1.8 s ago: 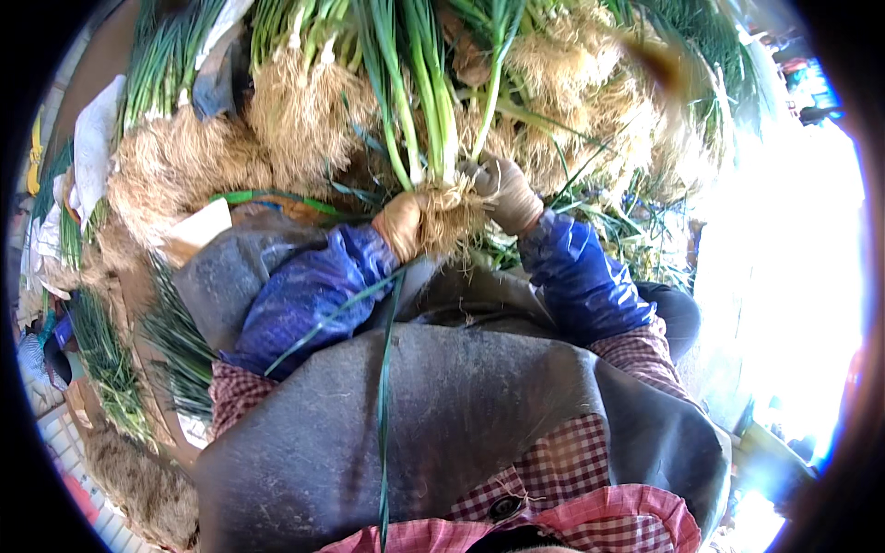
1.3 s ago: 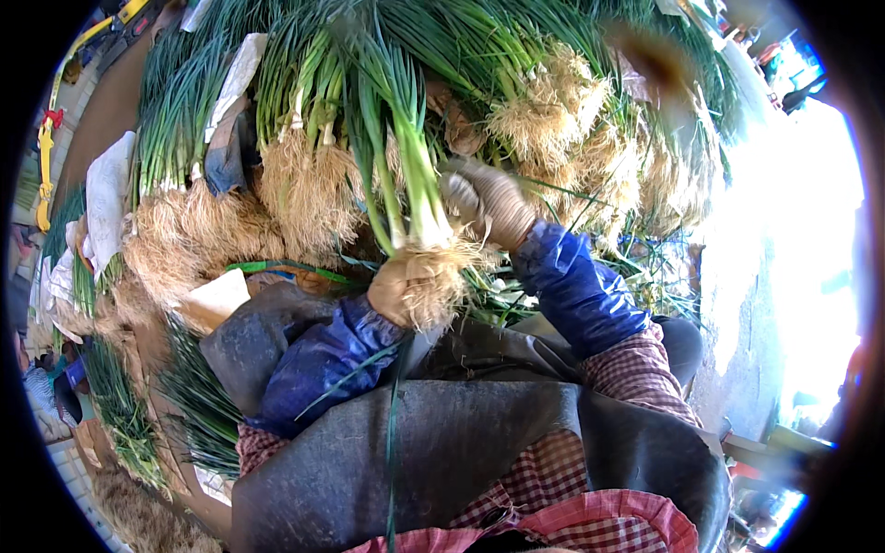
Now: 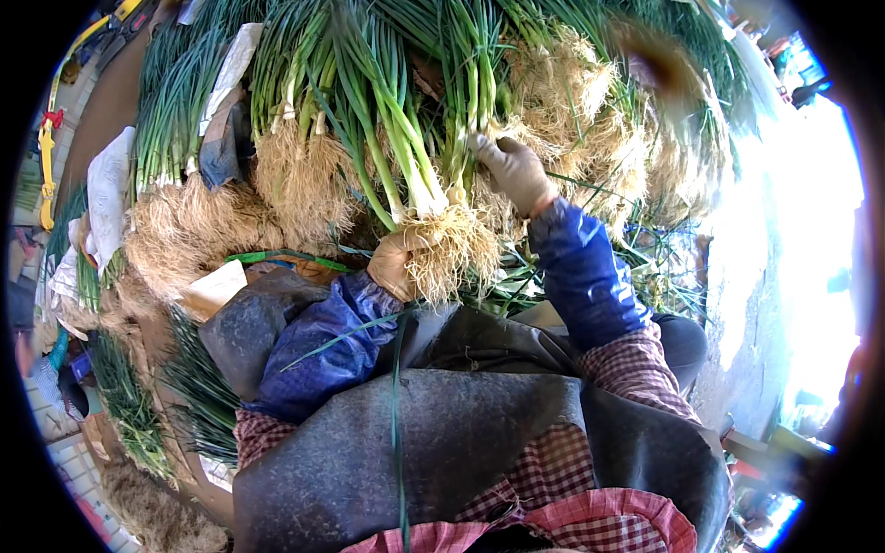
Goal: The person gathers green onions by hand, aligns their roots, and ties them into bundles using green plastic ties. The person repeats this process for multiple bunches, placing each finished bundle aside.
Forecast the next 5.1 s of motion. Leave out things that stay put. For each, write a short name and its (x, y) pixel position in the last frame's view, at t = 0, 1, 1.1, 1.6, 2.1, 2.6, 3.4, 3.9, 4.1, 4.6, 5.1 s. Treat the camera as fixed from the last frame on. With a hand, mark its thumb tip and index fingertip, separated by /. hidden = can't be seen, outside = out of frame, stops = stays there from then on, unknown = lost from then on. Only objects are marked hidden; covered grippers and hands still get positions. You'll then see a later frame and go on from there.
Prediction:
bunch of green onions: (408, 163) (412, 168) (411, 168) (408, 153) (440, 155) (420, 160) (419, 178) (413, 179) (418, 176) (433, 181) (427, 186)
left hand: (433, 233)/(455, 203) (433, 238)/(461, 210) (436, 237)/(466, 209) (440, 238)/(464, 206) (461, 251)/(476, 236) (424, 235)/(456, 214) (452, 261)/(464, 237) (439, 254)/(458, 230) (436, 249)/(457, 230) (462, 251)/(470, 233) (466, 264)/(468, 235)
right hand: (465, 143)/(476, 149) (492, 166)/(483, 179) (504, 175)/(490, 189) (594, 180)/(549, 192) (518, 159)/(479, 175) (516, 172)/(492, 179) (491, 150)/(478, 163) (524, 169)/(505, 165) (501, 220)/(489, 230) (495, 202)/(509, 212) (487, 174)/(489, 179)

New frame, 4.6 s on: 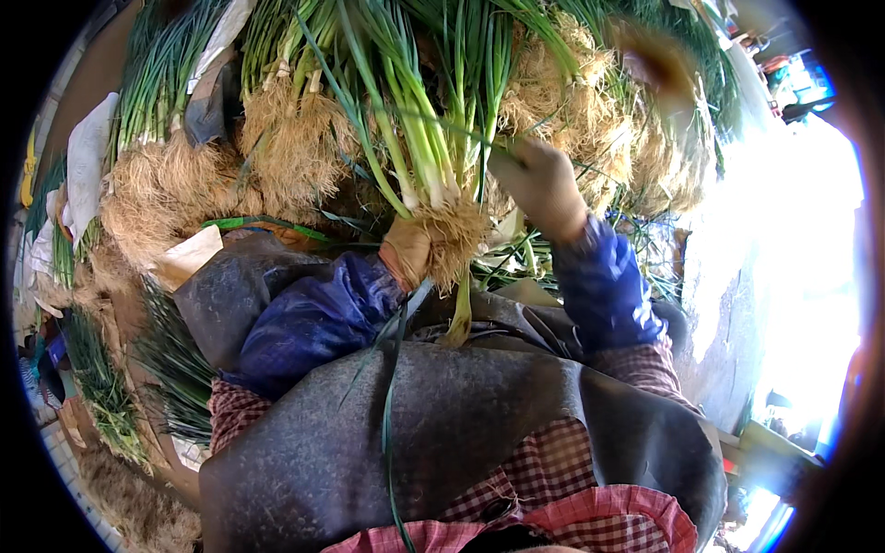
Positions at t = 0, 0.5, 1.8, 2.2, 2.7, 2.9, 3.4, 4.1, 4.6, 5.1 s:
bunch of green onions: (426, 145) (420, 149) (362, 101) (397, 133) (393, 145) (398, 142) (401, 147) (410, 149) (417, 152) (429, 155)
left hand: (452, 216)/(459, 200) (456, 229)/(458, 202) (384, 181)/(423, 179) (413, 208)/(452, 206) (413, 238)/(424, 208) (412, 234)/(435, 212) (386, 210)/(417, 202) (416, 217)/(446, 221) (409, 205)/(443, 211) (447, 221)/(468, 220)
right hand: (489, 168)/(501, 180) (482, 141)/(483, 147) (556, 153)/(553, 149) (468, 171)/(465, 162) (444, 243)/(441, 242) (479, 184)/(465, 193) (479, 173)/(468, 170) (487, 185)/(471, 182) (485, 265)/(487, 256) (489, 158)/(495, 157)

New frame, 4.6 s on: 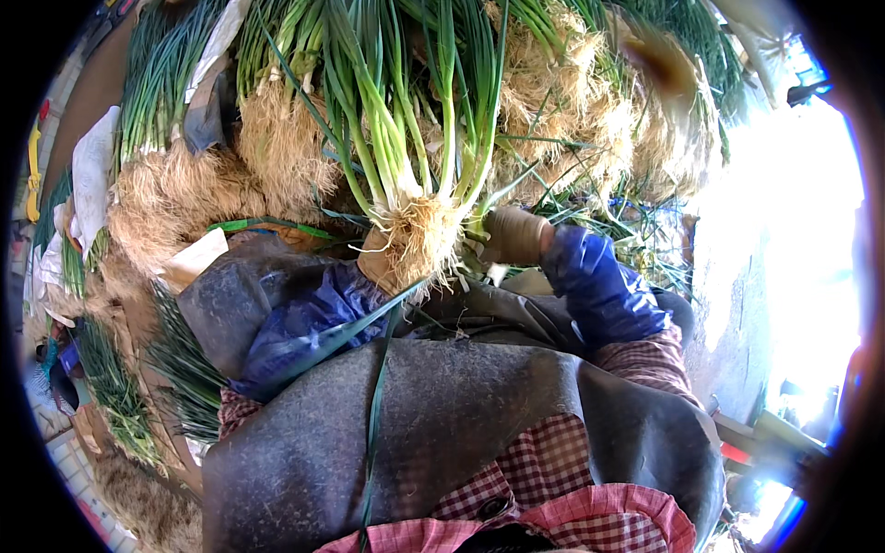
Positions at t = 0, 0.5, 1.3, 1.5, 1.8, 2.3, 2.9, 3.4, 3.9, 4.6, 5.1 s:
bunch of green onions: (408, 145) (421, 148) (418, 137) (424, 136) (428, 140) (423, 143) (412, 140) (398, 136) (378, 107) (391, 110) (398, 113)
left hand: (403, 198)/(436, 203) (441, 213)/(464, 211) (415, 187)/(451, 188) (417, 189)/(448, 191) (426, 196)/(460, 198) (418, 193)/(453, 196) (423, 211)/(456, 209) (420, 217)/(449, 214) (358, 165)/(422, 161) (374, 173)/(426, 168) (375, 175)/(413, 165)
right hand: (486, 256)/(488, 247) (484, 148)/(490, 147) (645, 211)/(621, 195) (592, 250)/(595, 228) (528, 228)/(532, 172) (573, 197)/(547, 190) (463, 186)/(464, 184) (441, 173)/(449, 170) (496, 117)/(498, 121) (465, 131)/(460, 143) (463, 222)/(469, 230)

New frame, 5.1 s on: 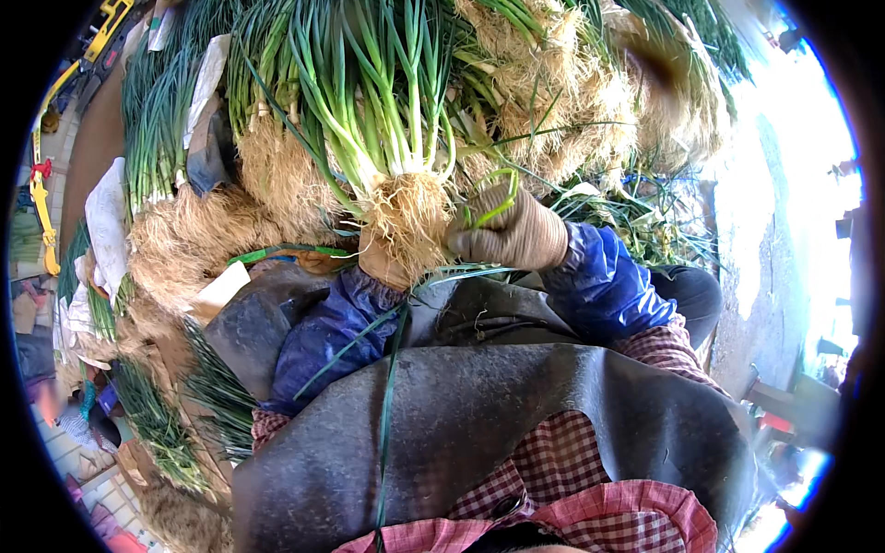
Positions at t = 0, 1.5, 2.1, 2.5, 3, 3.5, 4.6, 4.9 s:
bunch of green onions: (387, 127) (399, 121) (373, 112) (359, 112) (391, 139) (400, 142) (417, 153) (408, 142)
left hand: (375, 192)/(411, 176) (407, 194)/(445, 210) (436, 243)/(431, 206) (429, 253)/(418, 203) (411, 215)/(437, 203) (419, 201)/(451, 199) (434, 213)/(469, 205) (416, 204)/(447, 196)
right hand: (463, 228)/(471, 236) (573, 191)/(556, 189) (436, 183)/(436, 188) (435, 180)/(435, 179) (450, 193)/(444, 189) (457, 186)/(460, 177) (496, 160)/(487, 161) (574, 162)/(555, 162)

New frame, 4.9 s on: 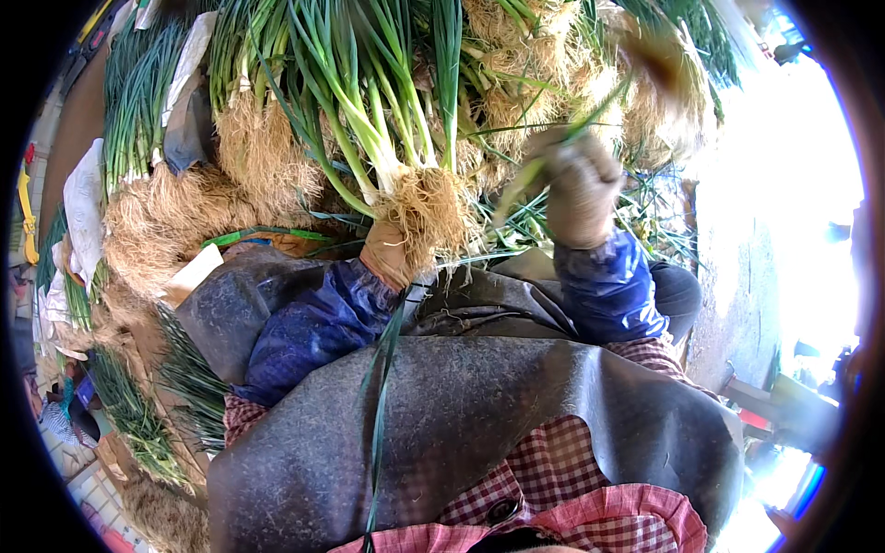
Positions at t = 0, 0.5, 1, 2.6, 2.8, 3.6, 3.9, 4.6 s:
bunch of green onions: (391, 122) (382, 132) (334, 129) (351, 128) (363, 118) (367, 130) (373, 104) (379, 83)
left hand: (396, 185)/(429, 178) (423, 210)/(443, 196) (323, 188)/(360, 178) (427, 228)/(417, 192) (364, 180)/(408, 169) (371, 195)/(408, 185) (375, 174)/(415, 164) (389, 159)/(434, 148)
right hand: (564, 146)/(544, 146) (422, 130)/(408, 131) (486, 82)/(495, 63) (416, 129)/(393, 143) (421, 127)/(418, 125) (458, 222)/(451, 214) (446, 273)/(442, 262) (492, 123)/(501, 134)

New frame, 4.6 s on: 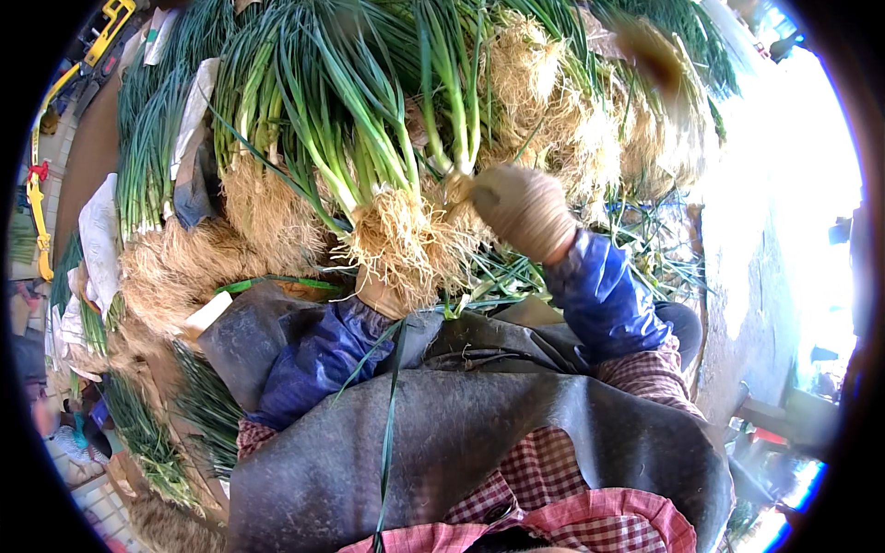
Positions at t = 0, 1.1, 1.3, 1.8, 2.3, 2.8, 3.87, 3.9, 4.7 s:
bunch of green onions: (366, 152) (383, 156) (383, 155) (382, 160) (385, 168) (385, 162) (348, 178) (347, 177) (365, 178)
left hand: (380, 227)/(422, 214) (378, 228)/(418, 208) (380, 229)/(424, 211) (381, 225)/(417, 215) (385, 226)/(420, 214) (394, 221)/(430, 215) (366, 259)/(397, 248) (369, 260)/(400, 249) (363, 245)/(407, 232)
right hand: (477, 187)/(489, 195) (515, 141)/(489, 136) (497, 155)/(478, 156) (464, 183)/(461, 191) (450, 216)/(449, 216) (481, 198)/(457, 188) (458, 294)/(468, 285) (457, 293)/(469, 283) (419, 223)/(426, 222)

